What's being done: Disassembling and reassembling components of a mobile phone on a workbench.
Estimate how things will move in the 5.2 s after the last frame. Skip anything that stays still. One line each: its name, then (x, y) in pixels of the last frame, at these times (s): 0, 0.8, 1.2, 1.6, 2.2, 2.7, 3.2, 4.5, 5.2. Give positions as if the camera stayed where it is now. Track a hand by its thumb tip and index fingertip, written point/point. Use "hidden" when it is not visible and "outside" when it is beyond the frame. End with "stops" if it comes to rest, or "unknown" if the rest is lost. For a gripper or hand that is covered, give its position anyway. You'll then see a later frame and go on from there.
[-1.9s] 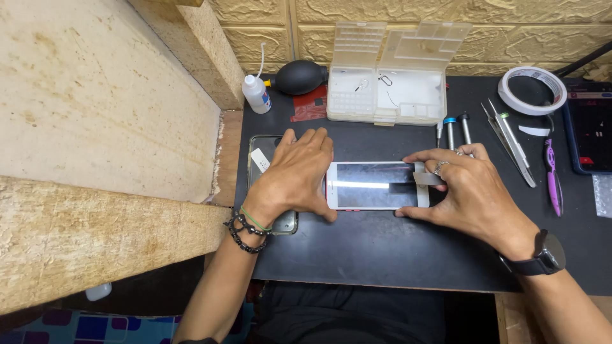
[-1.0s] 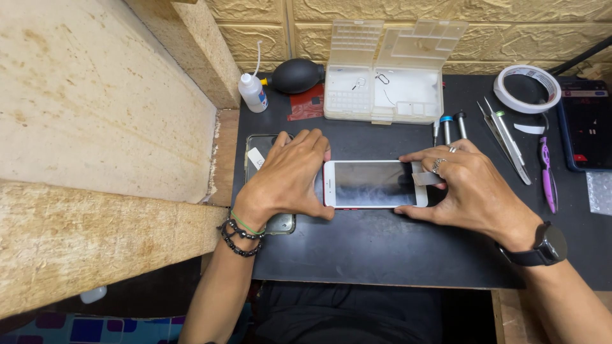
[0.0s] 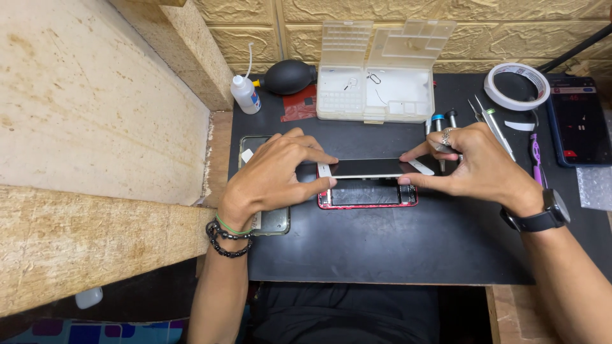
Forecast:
red smartphone with white screen panel: (368, 183) (369, 169) stops
thin flat metal pry tool: (422, 167) hidden hidden hidden hidden (518, 113) hidden (487, 147) hidden
left hand: (335, 182)/(338, 165) (329, 132)/(328, 133) (329, 130)/(331, 117) (325, 134)/(331, 115) (323, 135)/(328, 112) (329, 132)/(328, 112) (284, 92)/(289, 92) (268, 98)/(267, 126) (302, 117)/(304, 105)
right hand: (402, 181)/(459, 162) (414, 139)/(466, 141) (416, 141)/(465, 141) (417, 138)/(466, 140) (418, 137)/(464, 143) (488, 119)/(509, 130) (526, 159)/(526, 151) (499, 128)/(511, 147) (382, 104)/(379, 95)

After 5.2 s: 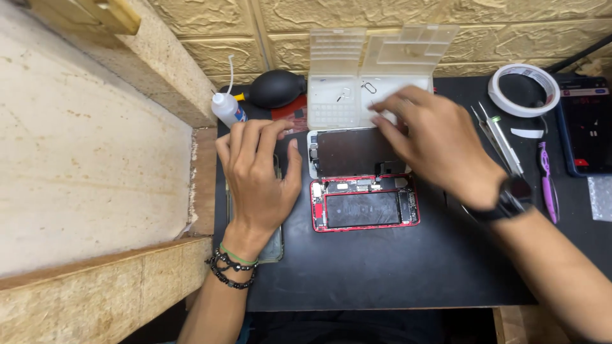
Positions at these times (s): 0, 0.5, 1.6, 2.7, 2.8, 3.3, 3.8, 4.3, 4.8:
red smartphone with white screen panel: (363, 185) (363, 185) (363, 185) (363, 185) (363, 185) (365, 185) (366, 184) (365, 191) (368, 198)
left hand: (290, 140)/(291, 127) (289, 142)/(288, 132) (291, 146)/(294, 139) (294, 149)/(297, 140) (293, 149)/(296, 140) (319, 156)/(307, 134) (324, 165)/(312, 141) (321, 172)/(311, 160) (312, 190)/(335, 180)
right hand: (377, 120)/(373, 109) (347, 95)/(349, 87) (360, 88)/(353, 87) (349, 88)/(351, 85) (344, 94)/(342, 78) (341, 88)/(339, 79) (338, 92)/(340, 87) (332, 93)/(329, 91) (334, 92)/(337, 82)

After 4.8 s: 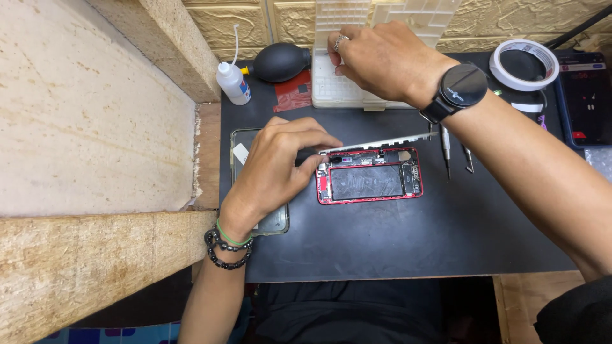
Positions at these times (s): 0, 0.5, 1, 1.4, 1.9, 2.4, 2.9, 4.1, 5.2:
left hand: (316, 158)/(340, 148) (303, 166)/(328, 162) (303, 189)/(331, 183) (306, 198)/(340, 176) (306, 202)/(337, 185) (312, 160)/(335, 151) (292, 76)/(301, 59) (321, 73)/(320, 59) (325, 69)/(329, 62)
right hand: (338, 65)/(341, 56) (340, 65)/(333, 60) (352, 51)/(345, 46) (344, 65)/(352, 58) (349, 54)/(360, 62) (351, 61)/(344, 71) (336, 70)/(338, 63) (341, 65)/(342, 68) (344, 66)/(339, 60)

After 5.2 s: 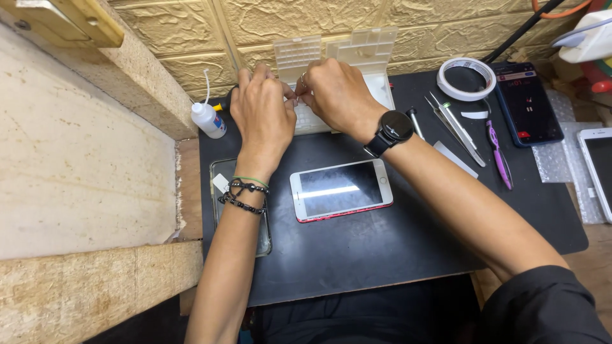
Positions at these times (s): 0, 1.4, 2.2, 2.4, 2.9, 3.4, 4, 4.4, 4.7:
small SIM card tray: hidden hidden hidden hidden (295, 99) (294, 100) (310, 89) (324, 80) (366, 131)
left hand: (287, 102)/(289, 96) (268, 97)/(285, 103) (267, 102)/(285, 107) (268, 103)/(285, 108) (275, 104)/(289, 109) (271, 102)/(287, 109) (264, 102)/(283, 99) (307, 191)/(295, 154) (320, 239)/(308, 174)
right hand: (304, 97)/(299, 93) (303, 88)/(300, 91) (298, 90)/(299, 96) (302, 92)/(304, 100) (298, 97)/(301, 90) (304, 97)/(306, 97) (303, 85)/(300, 81) (332, 80)/(333, 79) (372, 127)/(379, 132)

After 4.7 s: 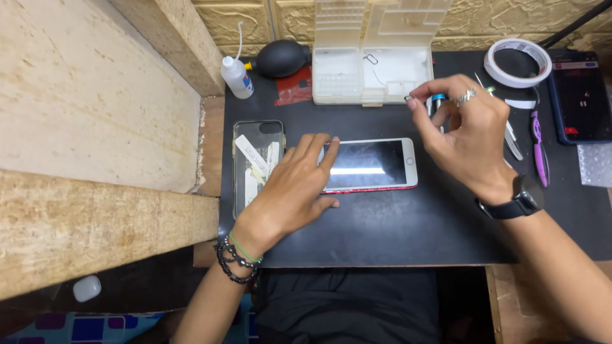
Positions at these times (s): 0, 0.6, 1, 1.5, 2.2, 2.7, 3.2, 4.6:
red smartphone with white screen panel: (366, 165) (374, 170) (377, 173) (378, 184) (379, 183) stops
small SIM card tray: (407, 98) (420, 120) (418, 131) (389, 164) (381, 168) (379, 167) (376, 167) (370, 166)
left hand: (339, 206)/(338, 139) (337, 201)/(348, 142) (349, 195)/(355, 157) (353, 195)/(354, 183) (356, 194)/(356, 181) stops
right hand: (415, 95)/(422, 101) (423, 121)/(428, 116) (416, 132)/(427, 126) (390, 165)/(405, 161) (381, 172)/(388, 163) (378, 171)/(387, 163) (380, 170)/(382, 162) (378, 167)/(377, 163)

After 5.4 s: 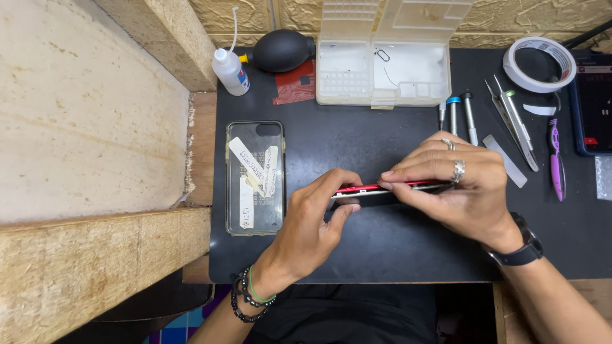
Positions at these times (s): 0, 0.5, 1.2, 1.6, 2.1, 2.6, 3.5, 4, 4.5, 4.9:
red smartphone with white screen panel: (384, 192) (382, 193) (381, 192) (379, 190) (366, 167) (364, 170) (363, 195) stops
small SIM card tray: (381, 181) (377, 183) (380, 182) (378, 178) (401, 137) (414, 142) (387, 176) (381, 173) stops
left hand: (356, 203)/(360, 190) (353, 202)/(359, 195) (353, 201)/(359, 194) (353, 200)/(357, 191) (350, 160)/(336, 136) (361, 127)/(383, 86) (387, 145)/(384, 132) (382, 143)/(378, 130) (381, 143)/(374, 130) (381, 143)/(372, 130)
right hand: (381, 183)/(388, 178) (387, 183)/(384, 181) (387, 176)/(383, 175) (381, 172)/(382, 171) (406, 142)/(412, 135) (421, 147)/(427, 136) (392, 175)/(408, 169) (388, 174)/(400, 171) (387, 175)/(395, 171) (387, 173)/(393, 170)

